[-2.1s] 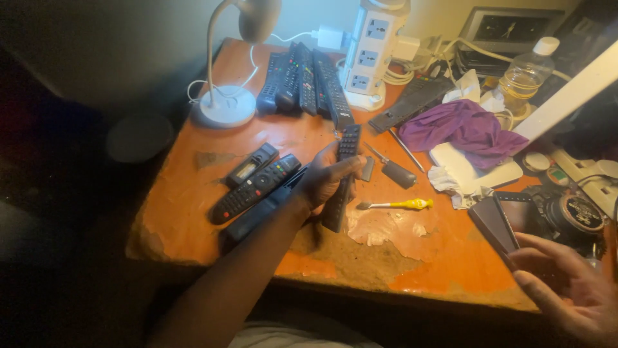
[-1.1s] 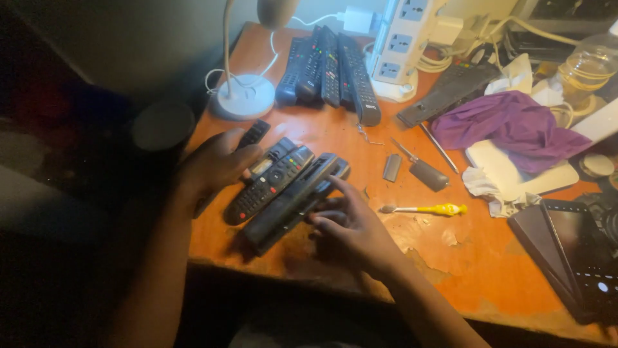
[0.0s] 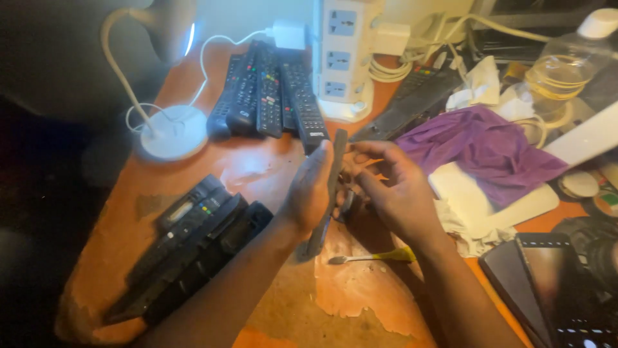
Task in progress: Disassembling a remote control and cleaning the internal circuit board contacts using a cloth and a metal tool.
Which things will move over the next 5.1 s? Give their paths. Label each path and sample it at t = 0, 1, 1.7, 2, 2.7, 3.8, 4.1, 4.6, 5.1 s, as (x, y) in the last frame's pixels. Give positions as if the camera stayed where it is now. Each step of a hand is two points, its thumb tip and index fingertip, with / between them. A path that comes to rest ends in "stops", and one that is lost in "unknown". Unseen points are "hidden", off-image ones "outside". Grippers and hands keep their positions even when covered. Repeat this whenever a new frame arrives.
slim black remote control (front shell with keypad): (327, 193) (311, 180) (315, 187) stops
blue AAA battery: hidden (304, 219) (303, 229) (302, 232) hidden hidden hidden (302, 223) (303, 224)
left hand: (327, 135)/(359, 168) (285, 126)/(333, 134) (302, 131)/(336, 148) (306, 135)/(339, 154) (299, 132)/(331, 153) stops
right hand: (355, 171)/(357, 147) (327, 206)/(332, 201) (314, 242)/(311, 226) (314, 245)/(311, 228) (307, 246)/(294, 221) (306, 248)/(306, 226) (323, 230)/(315, 220) (336, 208)/(330, 205) (319, 211)/(315, 206)

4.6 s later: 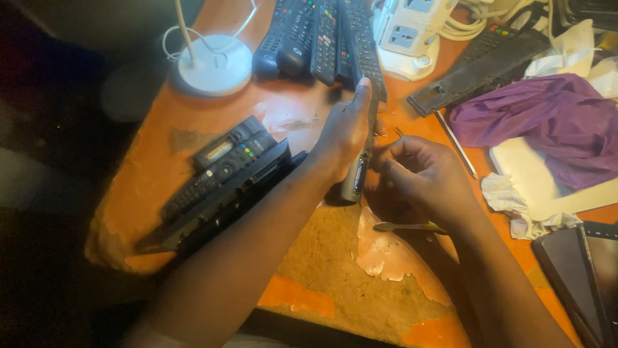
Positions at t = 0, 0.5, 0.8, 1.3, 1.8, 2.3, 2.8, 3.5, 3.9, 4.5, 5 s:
slim black remote control (front shell with keypad): (365, 143) (364, 144) (364, 144) (365, 144) (365, 144) (365, 144) (372, 135) (371, 125) (377, 131) (384, 127) (402, 104)
blue AAA battery: (359, 176) (360, 177) (359, 177) (363, 178) (412, 218) stops
left hand: (364, 77)/(387, 108) (361, 77)/(386, 107) (360, 78)/(383, 107) (361, 80)/(384, 108) (365, 79)/(387, 111) (365, 79)/(389, 111) (379, 72)/(378, 93) (393, 78)/(382, 82) (399, 82)/(392, 89) (403, 92)/(394, 88) (412, 142)/(412, 99)
right hand: (387, 168)/(381, 165) (371, 168)/(368, 162) (369, 167)/(365, 164) (376, 156)/(369, 163) (404, 176)/(399, 176) (414, 218)/(405, 217) (378, 176)/(377, 178) (377, 173)/(378, 171) (383, 181)/(382, 177) (389, 167)/(389, 169) (401, 151)/(406, 143)

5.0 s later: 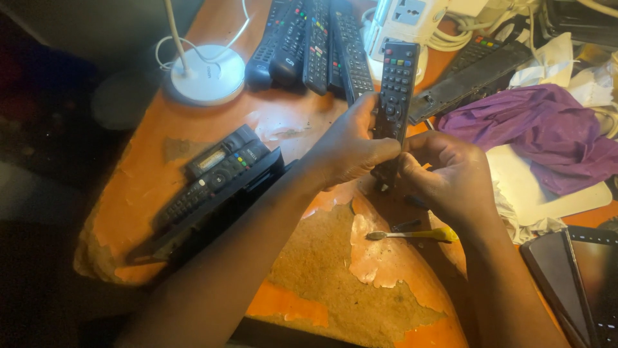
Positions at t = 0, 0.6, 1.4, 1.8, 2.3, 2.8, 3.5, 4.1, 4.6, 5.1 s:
slim black remote control (front shell with keypad): (393, 114) (372, 113) (364, 116) (360, 126) (356, 123) (342, 103) (352, 157) (371, 159) stops
black remote back casing: hidden hidden (380, 126) (384, 127) (397, 121) (380, 148) (350, 138) stops
short black remote end cover: hidden hidden hidden (348, 75) (354, 72) (337, 38) (375, 110) (383, 146) (386, 148) hidden
green and brown circuit board: hidden hidden hidden (367, 135) (358, 133) (343, 116) (351, 164) hidden hidden hidden
left hand: (403, 151)/(402, 109) (399, 151)/(375, 112) (389, 143)/(380, 110) (374, 128)/(364, 105) (351, 80)/(382, 110) (318, 50)/(379, 84) (347, 111)/(390, 144) (379, 173)/(389, 119) (383, 165)/(394, 128) (378, 164)/(385, 119)
right hand: (393, 159)/(398, 151) (382, 163)/(391, 146) (391, 170)/(391, 148) (405, 163)/(397, 130) (423, 158)/(409, 130) (400, 177)/(392, 139) (380, 172)/(382, 166) (377, 165)/(392, 127) (383, 167)/(394, 138) (390, 162)/(396, 127)

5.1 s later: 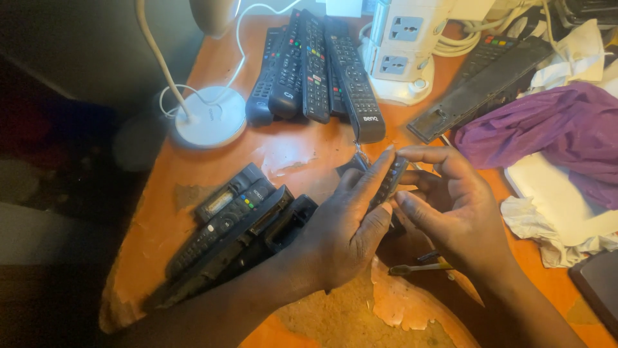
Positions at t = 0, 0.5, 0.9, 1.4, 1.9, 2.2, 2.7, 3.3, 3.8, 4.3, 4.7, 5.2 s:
slim black remote control (front shell with keypad): (379, 196) (376, 202) (375, 204) (383, 207) (376, 210) (377, 212) (379, 211) (373, 209) (340, 238) (326, 228) (324, 218) (328, 207)
short black remote end cover: hidden hidden hidden hidden hidden hidden hidden (396, 198) (389, 198) (400, 202) (394, 213) (463, 217)
green and brown circuit board: hidden hidden hidden hidden hidden hidden hidden hidden (348, 237) (332, 226) (336, 216) (338, 205)
left hand: (386, 203)/(390, 150) (392, 206)/(390, 144) (392, 210)/(383, 149) (396, 220)/(390, 160) (391, 217)/(399, 163) (400, 216)/(403, 171) (410, 220)/(381, 170) (391, 208)/(376, 198) (371, 169)/(369, 192) (357, 155)/(369, 183) (345, 145)/(375, 162) (326, 132)/(355, 154)
right hand: (401, 195)/(403, 157) (397, 192)/(399, 156) (395, 192)/(397, 162) (403, 187)/(404, 172) (413, 178)/(410, 174) (415, 179)/(413, 183) (415, 189)/(414, 184) (398, 207)/(406, 200) (397, 197)/(398, 184) (408, 184)/(411, 177) (396, 193)/(395, 193) (359, 232)/(373, 220)

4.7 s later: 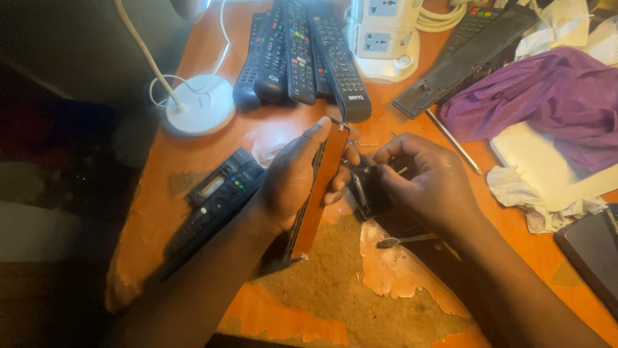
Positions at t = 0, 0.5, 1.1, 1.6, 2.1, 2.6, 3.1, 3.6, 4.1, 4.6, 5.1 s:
slim black remote control (front shell with keypad): (309, 193) (313, 183) (318, 179) (323, 178) (306, 169) stops
short black remote end cover: (379, 187) (441, 184) (441, 184) (441, 184) hidden hidden hidden hidden hidden hidden hidden
green and brown circuit board: (321, 191) (323, 181) (326, 180) (344, 168) (352, 151) (350, 145) (349, 146) (350, 148) (349, 149) (369, 134) (369, 133)
left hand: (325, 120)/(357, 137) (306, 109)/(338, 130) (307, 112)/(328, 113) (306, 106)/(335, 113) (283, 100)/(327, 114) (287, 103)/(332, 125) (287, 104)/(333, 135) (289, 104)/(334, 134) (288, 106)/(322, 97) (286, 106)/(333, 113) (283, 105)/(324, 107)
right hand: (382, 168)/(381, 168) (343, 205)/(357, 194) (334, 212)/(328, 173) (342, 204)/(332, 165) (373, 189)/(345, 157) (369, 179)/(348, 163) (367, 185)/(343, 165) (368, 183)/(343, 161) (368, 184)/(348, 169) (388, 170)/(366, 151) (386, 169)/(368, 155)

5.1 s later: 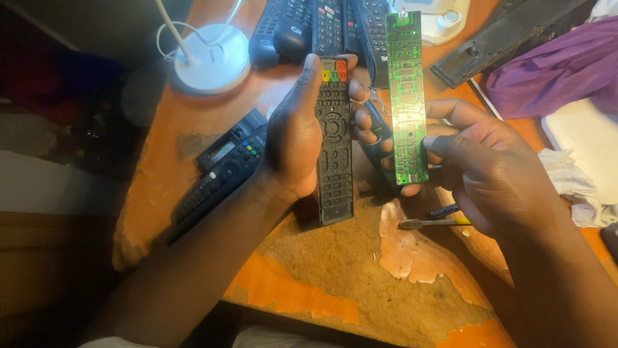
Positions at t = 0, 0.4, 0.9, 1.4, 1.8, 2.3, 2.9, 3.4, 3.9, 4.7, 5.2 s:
slim black remote control (front shell with keypad): (334, 141) (337, 142) (347, 141) (344, 187) stops
green and brown circuit board: (408, 99) (407, 100) (405, 92) (395, 91) (364, 102) (359, 97) (355, 95) (358, 93) (364, 94) (359, 99) (359, 100)
left hand: (311, 57)/(358, 64) (315, 60)/(363, 74) (346, 88)/(340, 50) (369, 87)/(386, 116) (356, 81)/(391, 85) (346, 75)/(381, 103) (341, 74)/(381, 51) (345, 75)/(378, 98) (360, 84)/(389, 100) (350, 78)/(384, 105) (349, 76)/(385, 55)
right hand: (424, 143)/(402, 125) (422, 142)/(403, 126) (422, 142)/(400, 122) (418, 147)/(394, 129) (391, 175)/(385, 137) (381, 187)/(374, 133) (379, 201)/(370, 130) (379, 198)/(371, 132) (377, 183)/(382, 135) (375, 207)/(383, 132) (372, 207)/(377, 136)

